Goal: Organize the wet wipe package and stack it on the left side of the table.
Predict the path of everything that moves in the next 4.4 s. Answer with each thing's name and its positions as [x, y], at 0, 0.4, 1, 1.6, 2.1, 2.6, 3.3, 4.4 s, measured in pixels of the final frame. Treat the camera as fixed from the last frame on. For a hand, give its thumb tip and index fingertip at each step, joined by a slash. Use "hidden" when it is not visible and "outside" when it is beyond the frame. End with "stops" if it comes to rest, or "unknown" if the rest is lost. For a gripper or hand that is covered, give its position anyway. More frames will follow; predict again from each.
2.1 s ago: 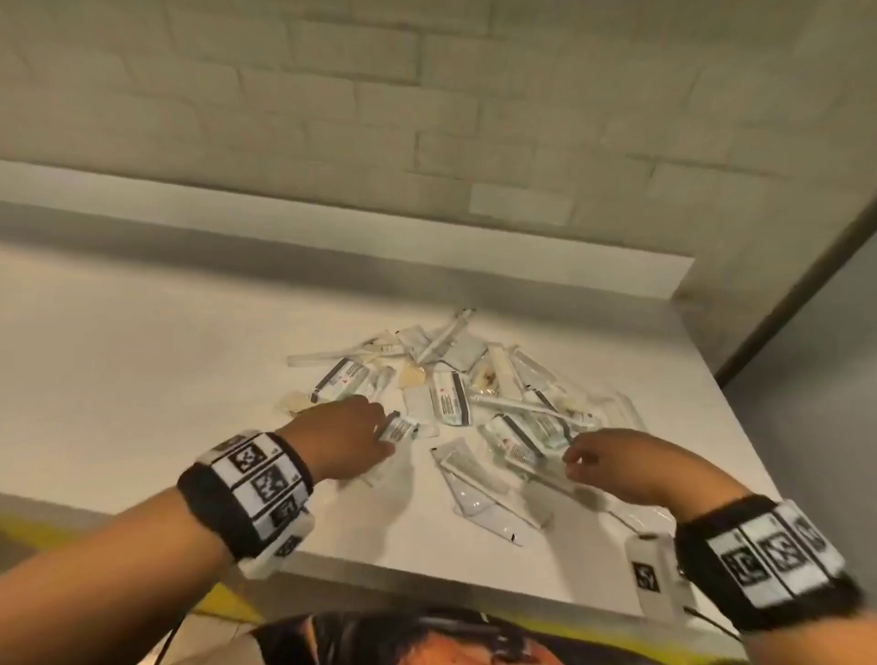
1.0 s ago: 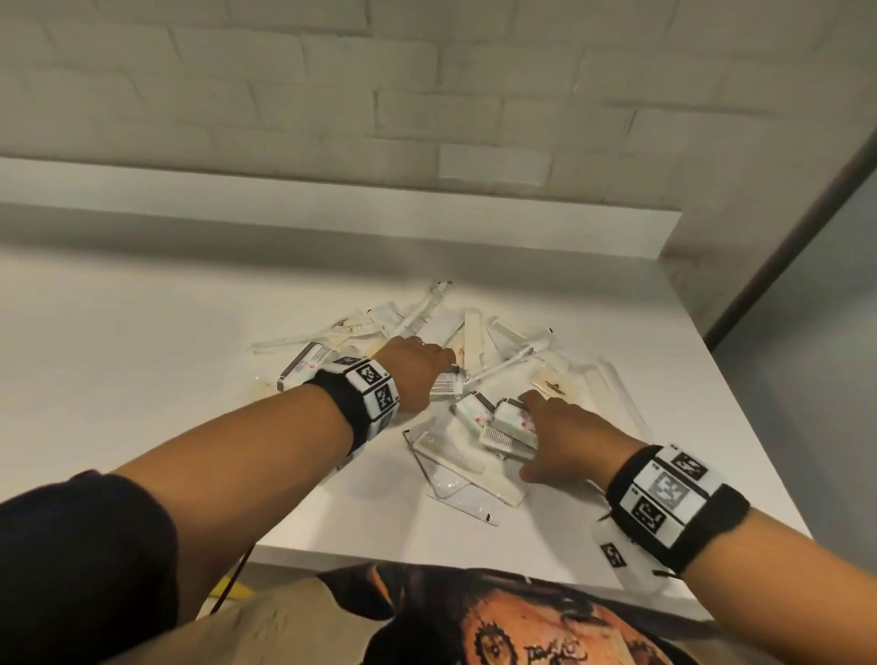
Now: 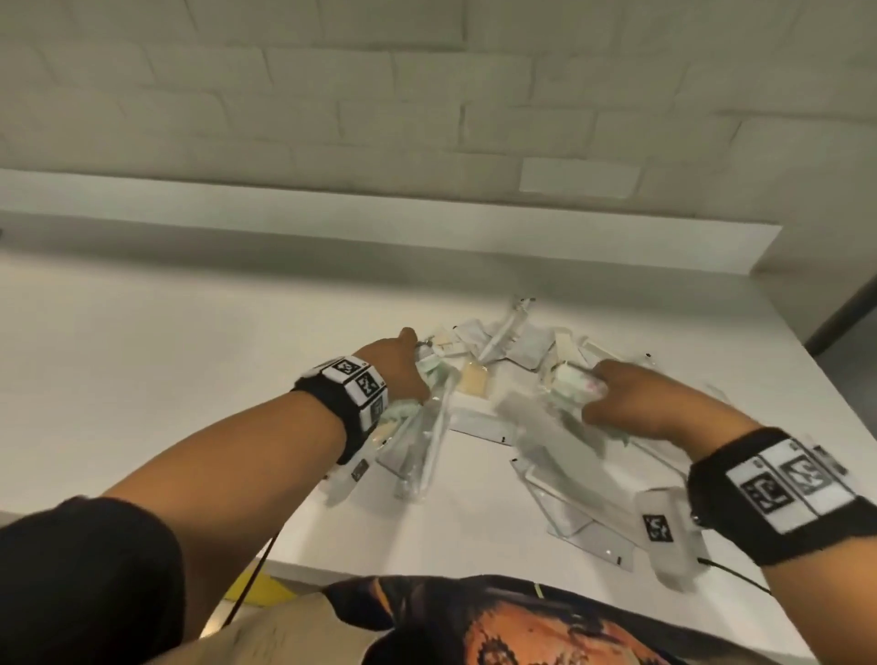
teal wet wipe pack: [369, 389] [369, 389] [369, 389] [369, 389] [369, 389] [371, 426] [365, 405] [332, 401]
teal wet wipe pack: [429, 359] [325, 307] [375, 346] [342, 323] [331, 350] [337, 359] [339, 369] [342, 373]
teal wet wipe pack: [471, 389] [471, 389] [471, 389] [471, 389] [471, 389] [471, 389] [471, 389] [403, 353]
teal wet wipe pack: [577, 384] [375, 353] [421, 367] hidden hidden [455, 359] [455, 359] hidden
teal wet wipe pack: [569, 396] [365, 362] [414, 380] [448, 376] hidden hidden [434, 360] [434, 360]
left hand: [429, 390]/[412, 345] [331, 335]/[320, 293] [368, 372]/[377, 335] [357, 333]/[348, 327] [326, 329]/[331, 335] [332, 344]/[344, 348] [346, 352]/[356, 356] [334, 372]/[334, 355]
right hand: [583, 415]/[584, 389] [380, 387]/[386, 359] [454, 399]/[441, 360] [431, 380]/[432, 333] [386, 388]/[385, 353] [327, 420]/[330, 401] [348, 415]/[355, 384] [421, 370]/[414, 340]

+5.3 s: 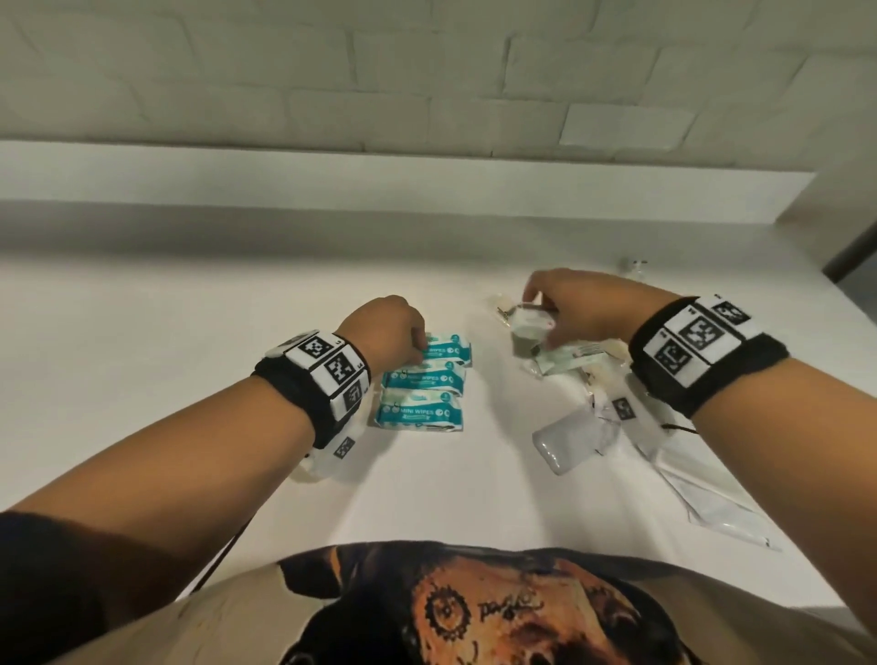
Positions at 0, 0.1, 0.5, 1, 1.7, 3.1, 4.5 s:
teal wet wipe pack: [419, 410] [419, 410] [419, 410] [419, 410] [419, 410] [433, 415] [424, 273]
teal wet wipe pack: [425, 378] [425, 378] [425, 378] [425, 378] [425, 378] [438, 382] [425, 252]
teal wet wipe pack: [441, 351] [441, 351] [438, 351] [438, 351] [438, 351] [446, 350] [432, 235]
teal wet wipe pack: [530, 322] [488, 310] [453, 323] [439, 323] [441, 325] [437, 327] [434, 223]
teal wet wipe pack: [569, 359] [569, 359] [569, 359] [569, 359] [512, 362] [423, 306] [431, 199]
left hand: [421, 354]/[423, 347] [418, 351]/[422, 349] [420, 350]/[426, 347] [429, 333]/[436, 316] [429, 333]/[438, 318] [409, 446]/[436, 332] [449, 224]/[423, 192]
right hand: [545, 348]/[530, 306] [501, 317]/[493, 291] [460, 317]/[459, 317] [486, 289]/[464, 284] [512, 339]/[501, 342] [455, 310]/[429, 296] [473, 210]/[461, 201]

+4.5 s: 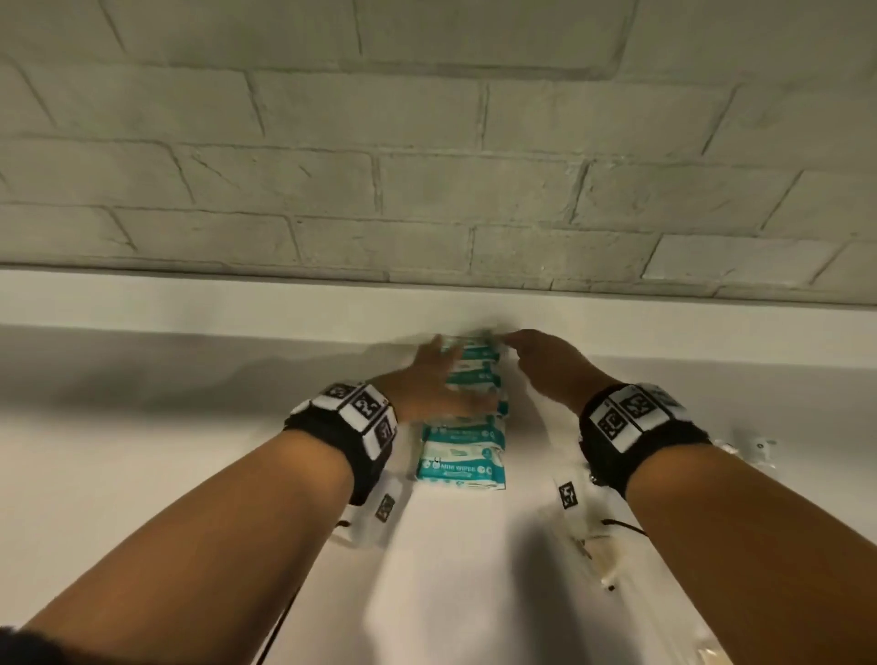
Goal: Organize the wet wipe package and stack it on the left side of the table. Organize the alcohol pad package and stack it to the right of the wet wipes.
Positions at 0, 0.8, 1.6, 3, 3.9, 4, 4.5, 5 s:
teal wet wipe pack: [462, 466] [463, 467] [463, 467] [463, 467] [474, 470] [483, 471] [474, 472] [474, 472]
teal wet wipe pack: [463, 433] [464, 431] [466, 431] [466, 431] [480, 435] [487, 436] [475, 432] [464, 428]
left hand: [499, 402]/[462, 338] [410, 331]/[447, 357] [405, 365]/[463, 389] [411, 317]/[449, 340] [481, 489]/[482, 390] [475, 499]/[490, 402] [524, 515]/[515, 426] outside
right hand: [527, 362]/[510, 343] [526, 346]/[506, 369] [495, 416]/[473, 434] [503, 355]/[491, 368] [489, 388]/[474, 371] [489, 392]/[476, 370] [635, 436]/[602, 401] outside

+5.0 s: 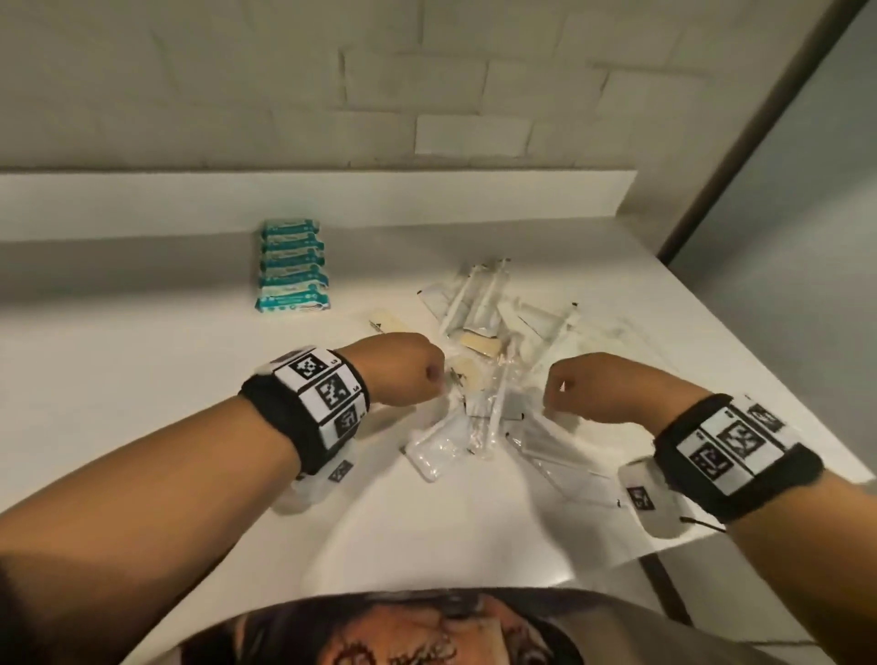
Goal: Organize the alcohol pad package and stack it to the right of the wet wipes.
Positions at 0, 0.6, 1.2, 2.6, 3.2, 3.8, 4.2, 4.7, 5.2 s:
bunch of white alcohol pad sachets: [496, 404] [540, 411] [583, 359] [666, 402] [599, 324] [571, 315] [535, 308] [525, 308] [582, 275]
small bunch of white alcohol pad sachets: [438, 447] [452, 424] [531, 367] [559, 352] [513, 318] [440, 274] [474, 300] [470, 327] [486, 243]
left hand: [441, 384]/[436, 386] [459, 444]/[437, 425] [526, 380]/[510, 366] [554, 350]/[540, 362] [515, 323]/[500, 331] [433, 286]/[431, 279] [484, 326]/[453, 304] [476, 356]/[449, 321] [494, 259]/[484, 255]
right hand: [544, 398]/[547, 403] [564, 419]/[561, 389] [604, 377]/[595, 367] [684, 417]/[694, 401] [614, 333]/[606, 328] [584, 324]/[568, 315] [544, 316]/[545, 303] [553, 319]/[545, 302] [593, 274]/[582, 262]

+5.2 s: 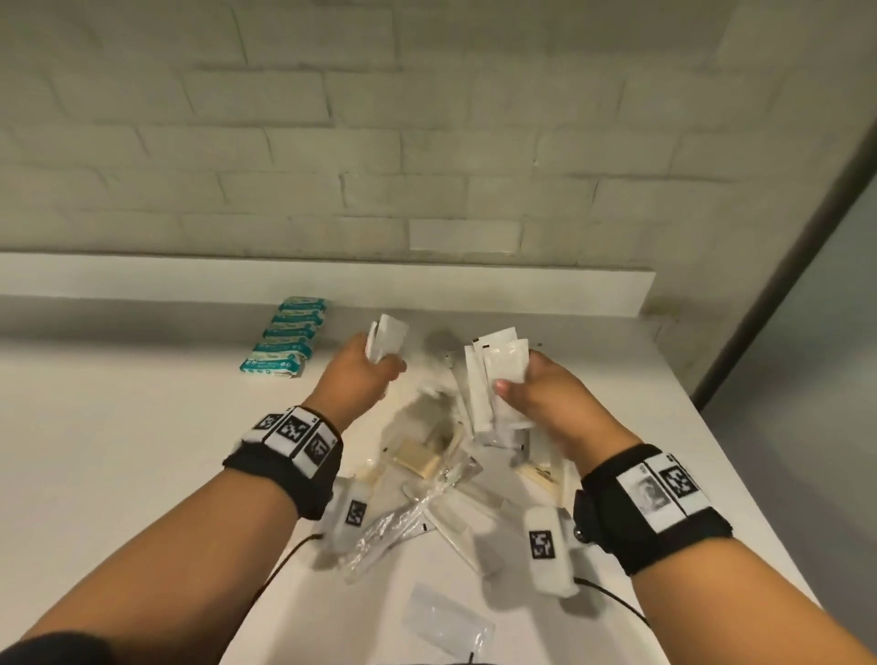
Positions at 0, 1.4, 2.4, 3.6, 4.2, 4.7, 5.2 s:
bunch of white alcohol pad sachets: [496, 380] [358, 367] [302, 377] [325, 347] [385, 350] [320, 385] [332, 378]
small bunch of white alcohol pad sachets: [386, 339] hidden hidden hidden [301, 374] [275, 347] [272, 333]
left hand: [398, 353]/[393, 348] [366, 392]/[378, 367] [293, 369]/[317, 370] [314, 348]/[325, 346] [316, 377]/[332, 370] [311, 357]/[318, 354] [313, 356]/[310, 340]
right hand: [492, 381]/[492, 366] [420, 364]/[397, 296] [342, 392]/[359, 385] [343, 353]/[356, 342] [372, 357]/[374, 333] [337, 399]/[321, 375] [321, 388]/[328, 361]

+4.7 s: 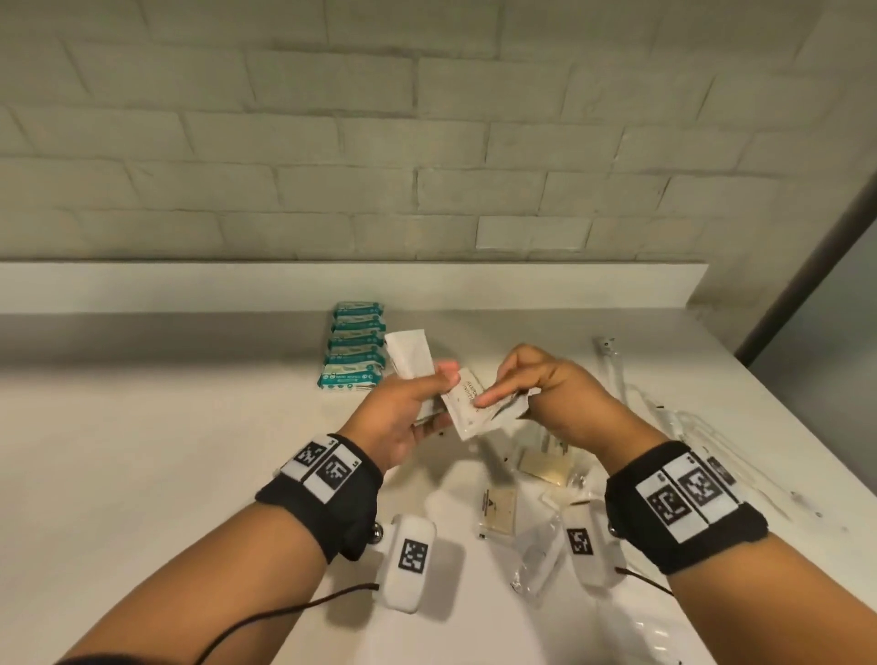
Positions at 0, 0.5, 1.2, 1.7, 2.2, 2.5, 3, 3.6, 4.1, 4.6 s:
bunch of white alcohol pad sachets: [473, 400] [487, 392] [494, 361] [517, 409] [494, 413] [512, 408] [482, 371] [451, 389] [460, 407] [462, 397]
small bunch of white alcohol pad sachets: [411, 362] [409, 347] [435, 392] [420, 381] [422, 367] [434, 374] hidden hidden hidden hidden
left hand: [455, 371]/[459, 367] [456, 370]/[454, 353] [450, 351]/[478, 382] [427, 366]/[432, 354] [419, 342]/[435, 360] [445, 385]/[435, 368] [455, 351]/[476, 354] [467, 376]/[472, 347] [479, 390]/[493, 396] [478, 387]/[491, 388]
right hand: [499, 415]/[480, 390] [485, 404]/[476, 374] [493, 384]/[486, 354] [511, 425]/[497, 400] [481, 422]/[478, 394] [499, 417]/[496, 390] [472, 377]/[481, 344] [450, 401]/[497, 339] [453, 469]/[447, 316] [445, 459]/[455, 313]

